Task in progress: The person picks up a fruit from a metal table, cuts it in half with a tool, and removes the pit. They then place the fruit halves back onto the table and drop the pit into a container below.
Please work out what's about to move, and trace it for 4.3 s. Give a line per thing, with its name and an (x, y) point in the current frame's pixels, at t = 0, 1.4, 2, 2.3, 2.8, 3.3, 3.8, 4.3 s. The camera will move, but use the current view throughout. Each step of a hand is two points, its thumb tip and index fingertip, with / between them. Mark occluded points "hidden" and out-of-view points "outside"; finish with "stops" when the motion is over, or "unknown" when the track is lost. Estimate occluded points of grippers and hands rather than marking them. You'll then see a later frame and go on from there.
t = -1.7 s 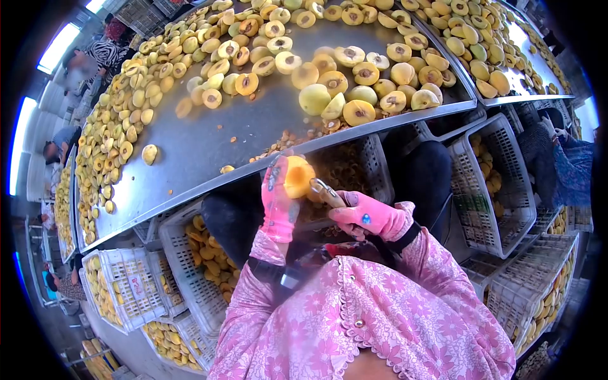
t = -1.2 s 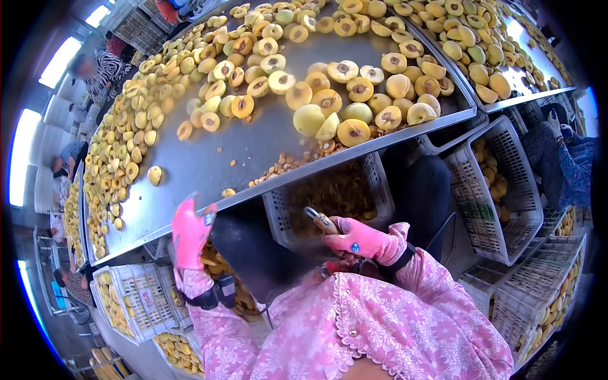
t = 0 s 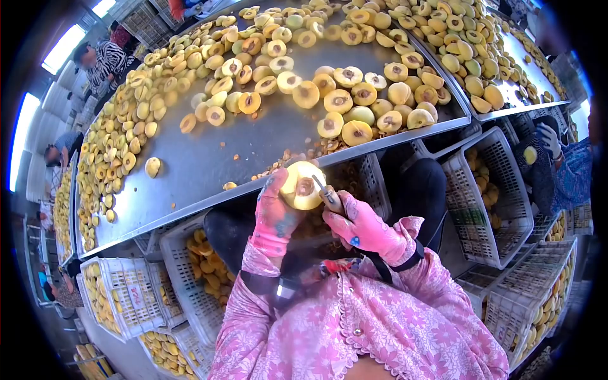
metal pitting tool with wooden handle: (330, 197) (321, 206) (316, 208) (313, 211) (313, 213) (322, 230) (335, 222) (356, 199)
greenish-yellow peach half: (302, 185) (303, 198) (301, 201) (299, 198) (304, 199) (212, 225) hidden hidden
pale yellow peach half: (330, 125) (330, 125) (330, 125) (330, 125) (330, 125) (330, 125) (333, 122) (306, 131)
left hand: (279, 169)/(302, 158) (307, 185)/(302, 178) (303, 188)/(299, 182) (301, 186)/(297, 177) (301, 187)/(304, 180) (213, 212)/(207, 207) (331, 123)/(310, 119) (297, 123)/(304, 116)
right hand: (328, 216)/(328, 208) (324, 218)/(329, 219) (321, 213)/(325, 224) (314, 228)/(320, 228) (314, 234)/(322, 236) (334, 246)/(336, 239) (339, 245)/(342, 232) (356, 218)/(357, 209)

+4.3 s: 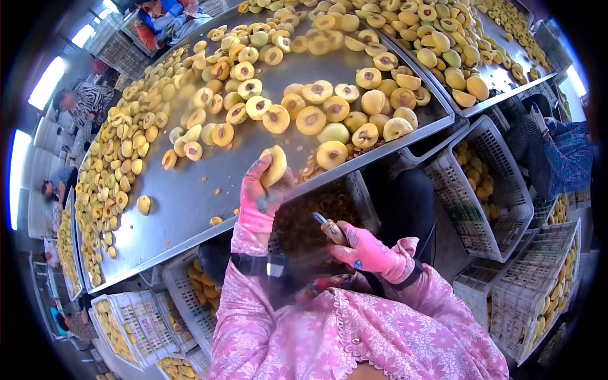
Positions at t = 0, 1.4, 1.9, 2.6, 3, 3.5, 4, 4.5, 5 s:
metal pitting tool with wooden handle: (332, 230) (303, 241) (304, 245) (308, 259) (319, 256) (329, 242) (320, 227) (313, 229) (310, 231)
pale yellow peach half: (273, 166) (287, 240) (291, 239) (197, 275) hidden hidden hidden hidden hidden
yellow peach half: (311, 121) (311, 121) (311, 121) (311, 121) (311, 121) (310, 126) (287, 208) (290, 227) (295, 228)
left hand: (264, 159)/(272, 149) (280, 216)/(292, 218) (291, 222)/(295, 221) (192, 260)/(188, 254) (284, 151)/(278, 146) (315, 122)/(308, 120) (264, 195)/(283, 184) (269, 218)/(280, 203) (283, 211)/(288, 203)
right hand: (332, 250)/(335, 239) (313, 258)/(316, 244) (309, 260)/(312, 253) (320, 269)/(322, 263) (330, 274)/(335, 271) (334, 263)/(338, 255) (321, 244)/(327, 231) (314, 249)/(319, 236) (313, 251)/(314, 238)

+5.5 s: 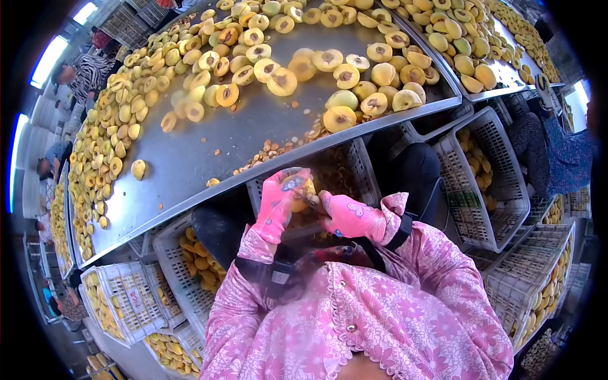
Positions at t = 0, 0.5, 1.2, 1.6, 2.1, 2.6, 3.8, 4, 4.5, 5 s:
metal pitting tool with wooden handle: (315, 201) (316, 202) (322, 215) (311, 226) (322, 199) (330, 124) (315, 144) (312, 172) (302, 196) (305, 188)
yellow peach half: (302, 191) (305, 189) (297, 189) (182, 247) hidden hidden hidden hidden hidden hidden
yellow peach half: (282, 82) (282, 82) (282, 82) (282, 82) (285, 77) (300, 139) (281, 176) (259, 179) (277, 192) (287, 185)
left hand: (304, 173)/(305, 171) (297, 170)/(304, 166) (304, 180)/(300, 172) (181, 222)/(169, 218) (294, 77)/(272, 70) (311, 149)/(301, 125) (282, 173)/(285, 158) (243, 175)/(261, 162) (254, 180)/(268, 164) (270, 172)/(274, 159)
right hand: (321, 219)/(323, 208) (318, 221)/(319, 220) (324, 238)/(322, 236) (321, 243)/(324, 233) (324, 218)/(324, 211) (326, 141)/(329, 118) (303, 166)/(301, 167) (305, 190)/(310, 184) (303, 217)/(311, 205) (304, 201)/(309, 202)

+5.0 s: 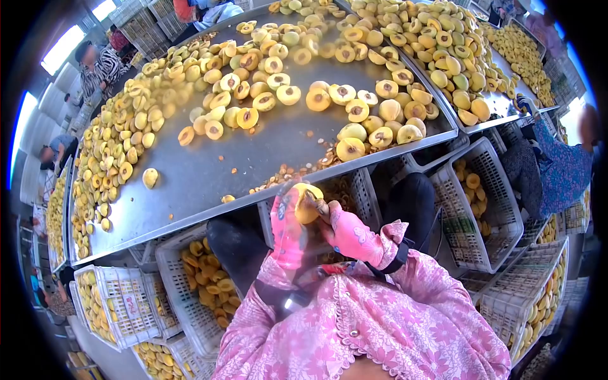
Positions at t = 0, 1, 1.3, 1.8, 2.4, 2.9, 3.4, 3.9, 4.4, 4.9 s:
metal pitting tool with wooden handle: (322, 207) (322, 212) (318, 219) (315, 221) (312, 220) (303, 223) (306, 226) (313, 206) (323, 238) (320, 235)
yellow peach half: (307, 203) (309, 208) (305, 212) (302, 214) (300, 214) (296, 211) (296, 212) (301, 220) (189, 255) hidden
left hand: (293, 191)/(296, 180) (298, 193)/(300, 186) (303, 199)/(302, 192) (302, 201)/(300, 195) (301, 205)/(298, 198) (291, 202)/(290, 194) (289, 202)/(289, 197) (285, 206)/(295, 209) (196, 252)/(185, 240) (213, 125)/(206, 121)
right hand: (322, 218)/(324, 220) (324, 229)/(329, 222) (325, 226)/(326, 232) (321, 226)/(323, 233) (316, 235)/(318, 227) (305, 241)/(311, 241) (308, 242)/(312, 241) (319, 212)/(322, 218) (333, 251)/(336, 241) (321, 246)/(327, 237)

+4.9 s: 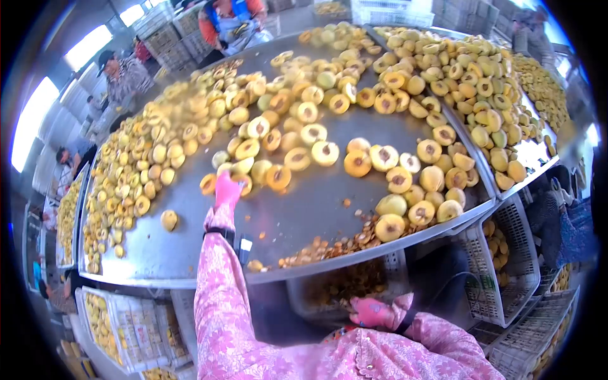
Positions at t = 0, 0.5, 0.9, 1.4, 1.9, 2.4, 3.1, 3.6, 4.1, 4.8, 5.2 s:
metal pitting tool with wooden handle: (348, 305) (355, 288) (359, 289) (347, 285) (343, 288) (345, 303) (350, 299) (348, 295) (326, 278) (335, 285) (332, 297)
yellow peach half: (241, 184) (310, 237) (320, 269) (326, 282) (332, 285) (336, 288) (216, 303) hidden hidden hidden hidden
orange-yellow peach half: (208, 183) (208, 183) (208, 183) (208, 183) (208, 183) (208, 183) (208, 183) (212, 183) (287, 253) (326, 276) (330, 278)
left hand: (239, 179)/(231, 174) (311, 233)/(312, 222) (300, 253)/(322, 248) (309, 265)/(325, 258) (327, 266)/(338, 269) (336, 273)/(342, 275) (214, 290)/(203, 283) (215, 181)/(201, 180) (271, 239)/(288, 233) (317, 260)/(319, 253) (325, 263)/(330, 257)
right hand: (348, 317)/(354, 306) (352, 305)/(357, 297) (353, 311)/(359, 300) (348, 302)/(352, 294) (347, 307)/(353, 299) (347, 320)/(347, 317) (361, 311)/(362, 304) (352, 307)/(359, 297) (325, 294)/(331, 279) (339, 299)/(340, 288) (334, 316)/(336, 317)

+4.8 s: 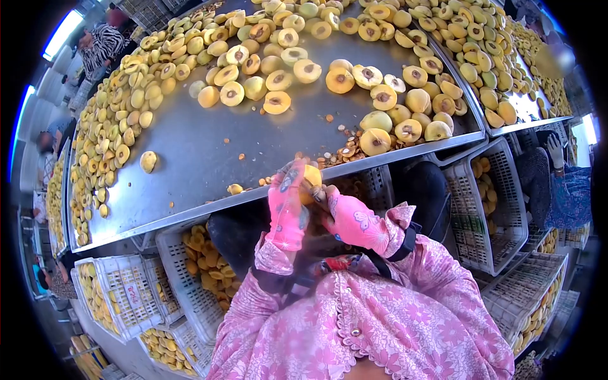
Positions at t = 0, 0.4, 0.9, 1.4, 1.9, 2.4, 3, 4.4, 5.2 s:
metal pitting tool with wooden handle: (319, 196) (316, 205) (325, 225) (327, 220) (316, 176) (340, 184) (327, 225) (324, 212) (314, 204)
orange-yellow peach half: (308, 182) (312, 181) (194, 233) hidden hidden hidden hidden hidden hidden
yellow peach half: (209, 97) (209, 97) (209, 97) (210, 92) (258, 150) (314, 201) (306, 198) (308, 205) (301, 204)
left hand: (297, 165)/(300, 161) (306, 165)/(312, 162) (193, 215)/(183, 208) (213, 95)/(206, 81) (239, 153)/(260, 131) (300, 198)/(314, 176) (300, 190)/(303, 180) (303, 194)/(302, 184) (289, 195)/(287, 184)
right hand: (324, 212)/(324, 200) (319, 228)/(322, 231) (334, 240)/(338, 231) (328, 229)/(338, 222) (313, 193)/(312, 184) (331, 203)/(337, 185) (323, 247)/(321, 237) (327, 230)/(330, 222) (320, 212)/(321, 214)

